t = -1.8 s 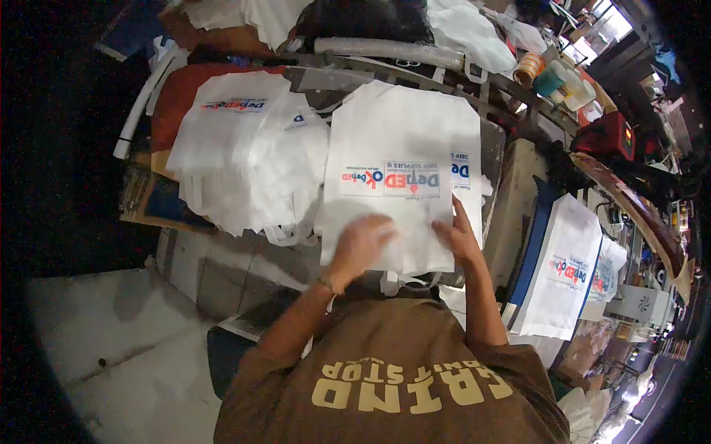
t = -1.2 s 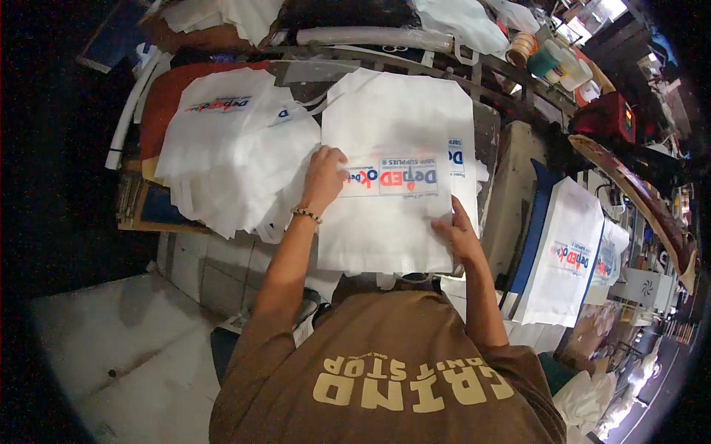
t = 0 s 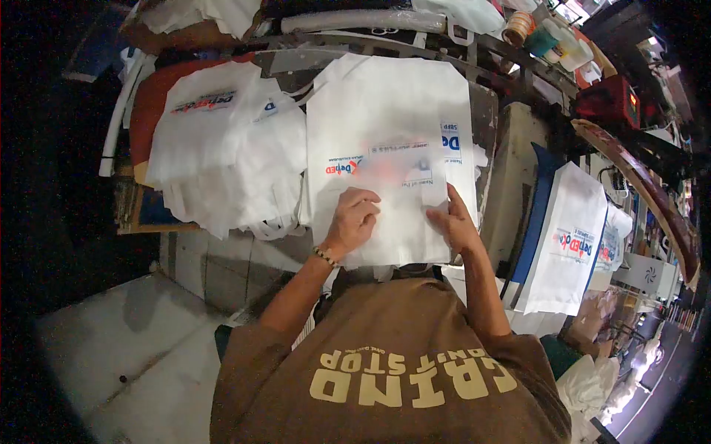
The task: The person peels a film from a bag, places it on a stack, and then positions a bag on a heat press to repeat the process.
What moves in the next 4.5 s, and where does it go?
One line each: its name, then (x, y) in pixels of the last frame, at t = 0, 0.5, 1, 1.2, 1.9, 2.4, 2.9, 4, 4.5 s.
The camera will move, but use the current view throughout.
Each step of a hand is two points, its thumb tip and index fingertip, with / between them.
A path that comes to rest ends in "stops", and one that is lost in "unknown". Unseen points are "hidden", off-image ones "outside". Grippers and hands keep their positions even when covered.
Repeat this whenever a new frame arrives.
white printed tote bag: (381, 164) (384, 163) (409, 140) (411, 137) (423, 128) stops
white printed tote bag: (200, 117) (200, 117) (200, 117) (196, 120) (332, 169) (345, 177) (345, 178) (342, 186) (344, 191)
translucent transfer film: (398, 178) (351, 285) hidden hidden hidden hidden hidden hidden hidden
translucent transfer film: hidden hidden hidden hidden (337, 164) (345, 172) (347, 171) (340, 180) (349, 181)
left hand: (374, 213)/(376, 214) (309, 262)/(305, 264) (252, 191)/(244, 188) (222, 139)/(215, 132) (327, 184)/(313, 168) (312, 184)/(287, 166) (314, 195)/(315, 192) (389, 187)/(385, 177) (366, 166)/(363, 170)
right hand: (429, 208)/(435, 179) (434, 203)/(445, 172) (461, 175)/(468, 148) (461, 177)/(467, 150) (386, 194)/(389, 166) (399, 201)/(403, 172) (399, 201)/(401, 172) (404, 212)/(392, 190) (405, 216)/(395, 187)

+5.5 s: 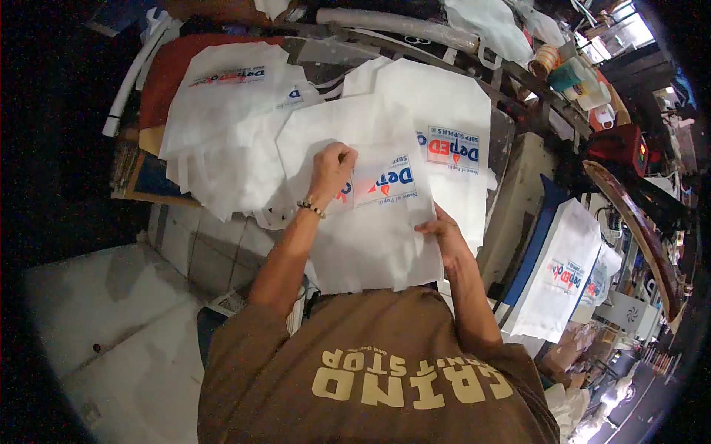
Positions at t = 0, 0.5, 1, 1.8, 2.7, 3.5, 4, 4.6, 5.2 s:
white printed tote bag: (361, 194) (364, 192) (371, 192) (383, 192) (387, 192) (415, 212) (541, 299) (568, 351) (564, 289)
white printed tote bag: (559, 272) (559, 272) (559, 272) (559, 272) (559, 272) (559, 272) (559, 272) (562, 312) (576, 436)
translucent transfer film: (372, 178) (366, 174) (355, 169) (356, 164) (382, 171) hidden hidden hidden hidden
left hand: (354, 151)/(351, 155) (347, 142)/(341, 145) (341, 134)/(335, 137) (342, 122)/(338, 123) (359, 134)/(356, 136) (323, 210)/(313, 190) (510, 290)/(514, 262) (561, 347)/(573, 329) (553, 275)/(550, 258)
right hand: (422, 229)/(414, 197) (426, 230)/(416, 196) (427, 229)/(421, 196) (440, 231)/(433, 197) (442, 231)/(437, 198) (476, 255)/(478, 228) (558, 329)/(563, 311) (567, 360)/(575, 351) outside

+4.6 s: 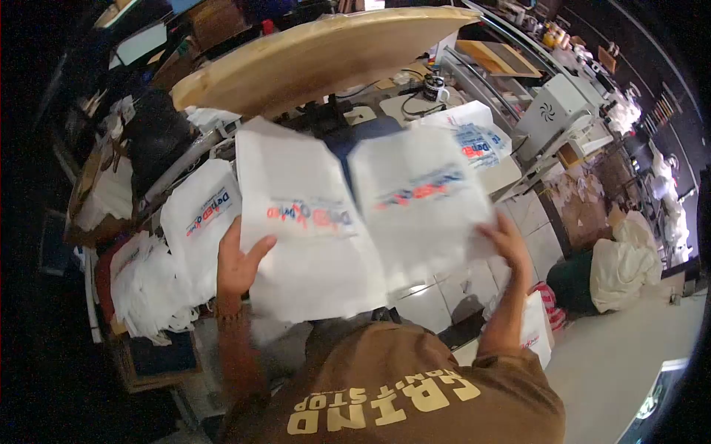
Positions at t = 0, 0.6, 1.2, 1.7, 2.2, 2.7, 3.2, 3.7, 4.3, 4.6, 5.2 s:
white printed tote bag: (306, 225) (368, 188) (345, 181) stops
white printed tote bag: (420, 202) (604, 269) (192, 279) (224, 245) (225, 250) (224, 250) (224, 252) (216, 251) (223, 256) stops
left hand: (272, 233)/(264, 210) (334, 194)/(314, 189) (202, 290)/(197, 275) (182, 245)/(174, 235) (199, 257)/(191, 251) (200, 262)/(200, 256) (197, 258)/(194, 254) (227, 242)/(224, 235) (221, 237)/(223, 239) (220, 235)/(221, 237) (216, 232)/(215, 235)
right hand: (481, 226)/(489, 209) (639, 283)/(648, 257) (188, 305)/(158, 282) (249, 258)/(253, 247) (240, 249)/(246, 244) (240, 249)/(247, 237) (241, 250)/(246, 238) (232, 255)/(234, 242) (242, 259)/(245, 244) (238, 259)/(242, 243) (245, 262)/(248, 246)

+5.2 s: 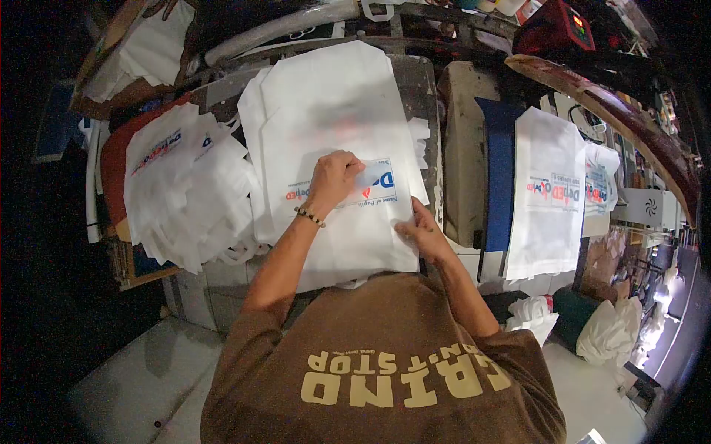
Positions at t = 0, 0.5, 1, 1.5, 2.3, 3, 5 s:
white printed tote bag: (342, 189) (341, 187) (342, 190) (343, 189) (340, 189) (333, 139) (348, 151)
translucent transfer film: (353, 182) (352, 179) (344, 174) (332, 167) (314, 152) (260, 324) hidden
heat press upper platen with handle: (607, 109) (607, 109) (607, 109) (607, 109) (607, 109) (607, 109) (584, 199)
left hand: (360, 164)/(355, 166) (350, 154)/(346, 156) (337, 145)/(332, 147) (325, 135)/(325, 136) (298, 115)/(297, 119) (242, 311)/(241, 316) (444, 316)/(437, 303)
right hand: (396, 224)/(398, 196) (396, 223)/(398, 198) (395, 224)/(397, 196) (396, 225)/(396, 197) (396, 227)/(397, 197) (398, 145)/(395, 119) unknown

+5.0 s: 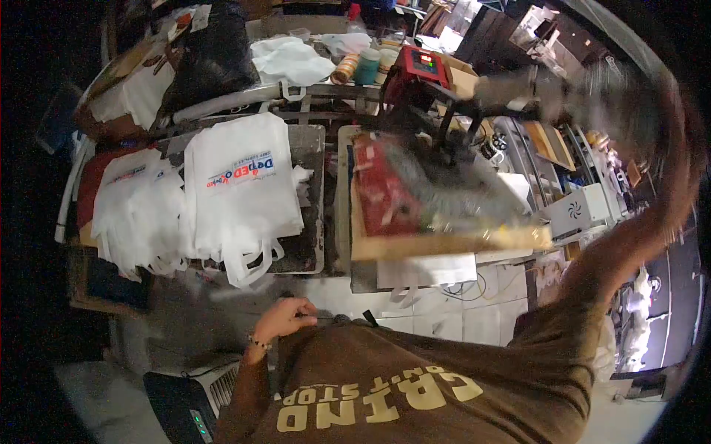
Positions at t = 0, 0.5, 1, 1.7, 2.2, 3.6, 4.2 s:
white printed tote bag: (126, 183) (126, 183) (123, 196) (191, 196) (237, 217) (223, 204) (227, 185)
heat press upper platen with handle: (444, 194) (394, 221) (392, 213) (384, 211) stops
left hand: (315, 319)/(311, 310) (338, 321)/(333, 317) (150, 197)/(144, 190) (208, 235)/(209, 223) (218, 214)/(208, 190) (210, 203)/(201, 182) (213, 201)/(203, 180)
right hand: (648, 113)/(658, 77) (419, 290)/(441, 291) (416, 244)/(418, 247) (226, 193)/(228, 197) (267, 232)/(268, 218) (263, 229)/(268, 215) (261, 196)/(277, 176)

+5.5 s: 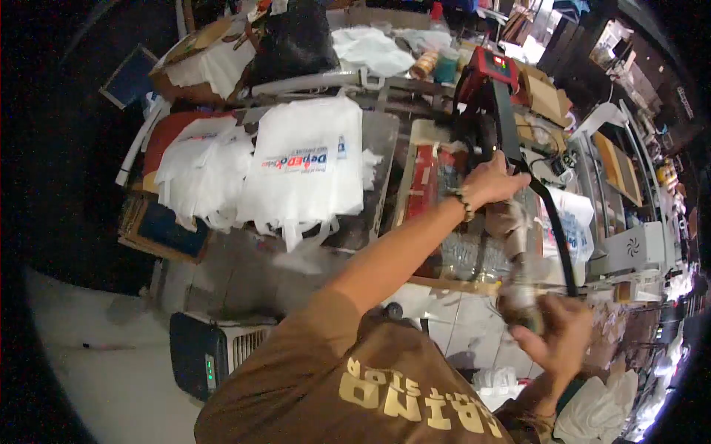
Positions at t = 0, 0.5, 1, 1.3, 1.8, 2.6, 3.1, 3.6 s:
white printed tote bag: hidden (477, 215) (477, 215) (479, 222) (473, 218) (593, 402) (501, 383) (336, 167)
white printed tote bag: (291, 169) (301, 171) (306, 173) (296, 114) (419, 164) (493, 232) (476, 227) (476, 227)
heat press upper platen with handle: (467, 216) (503, 167) (544, 103) stops

